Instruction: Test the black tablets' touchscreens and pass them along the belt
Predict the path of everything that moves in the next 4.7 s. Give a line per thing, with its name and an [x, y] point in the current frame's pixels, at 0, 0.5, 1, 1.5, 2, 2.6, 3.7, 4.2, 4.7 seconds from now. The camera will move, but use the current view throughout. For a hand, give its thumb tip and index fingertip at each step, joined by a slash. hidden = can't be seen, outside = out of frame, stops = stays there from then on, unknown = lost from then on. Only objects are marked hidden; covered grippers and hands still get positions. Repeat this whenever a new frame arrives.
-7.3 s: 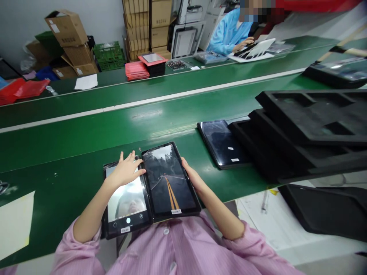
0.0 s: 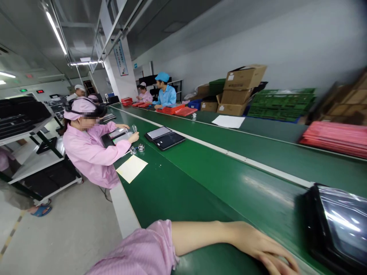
left hand: [276, 265]/[284, 272] [277, 264]/[292, 270] [282, 267]/[298, 260] [274, 267]/[293, 263] [259, 253]/[280, 255] [260, 244]/[278, 245] [260, 252]/[277, 251] [257, 252]/[273, 249] [263, 251]/[267, 239]

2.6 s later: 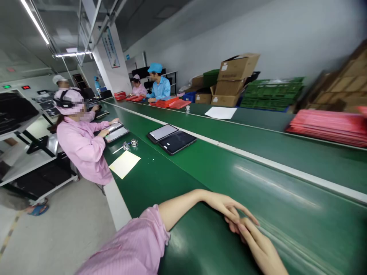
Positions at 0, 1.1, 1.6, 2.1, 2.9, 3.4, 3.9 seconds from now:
left hand: [244, 229]/[260, 228] [243, 236]/[259, 233] [240, 236]/[256, 232] [247, 234]/[251, 223] [245, 230]/[252, 229] unknown
right hand: [236, 224]/[231, 227] [235, 228]/[235, 236] stops

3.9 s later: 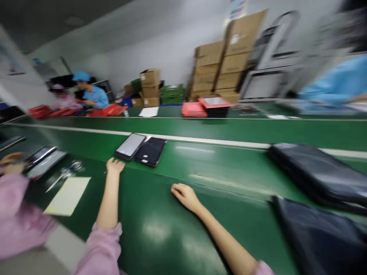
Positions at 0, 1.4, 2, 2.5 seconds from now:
dark-screen tablet with two stickers: [151, 151] [249, 227] [333, 257] [295, 240]
right hand: [173, 189]/[173, 194] [246, 238]/[242, 218] outside outside

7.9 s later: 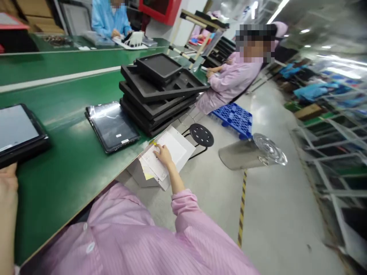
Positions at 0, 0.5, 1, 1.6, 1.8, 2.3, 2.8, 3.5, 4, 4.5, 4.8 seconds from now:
silver pen: [165, 151] [174, 153] [178, 155] [164, 157] stops
right hand: [155, 151]/[155, 146] [170, 154]/[174, 148] [175, 148]/[169, 150] [152, 155]/[157, 158] stops

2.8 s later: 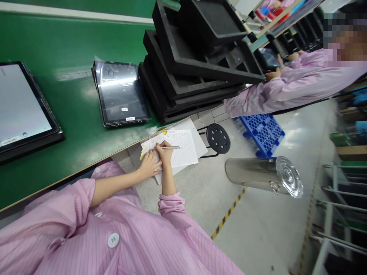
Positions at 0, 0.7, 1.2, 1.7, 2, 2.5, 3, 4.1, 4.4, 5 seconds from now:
silver pen: [169, 147] [169, 148] [170, 148] [170, 147] [171, 147] [171, 146] [182, 148] [170, 148] stops
right hand: [158, 143]/[162, 149] [157, 144]/[161, 149] [157, 144]/[161, 149] [158, 143]/[162, 149] [158, 144]/[162, 149] [159, 144]/[162, 149] [167, 142]/[170, 149] [158, 143]/[162, 147] [157, 145]/[161, 151] [157, 145]/[161, 151]

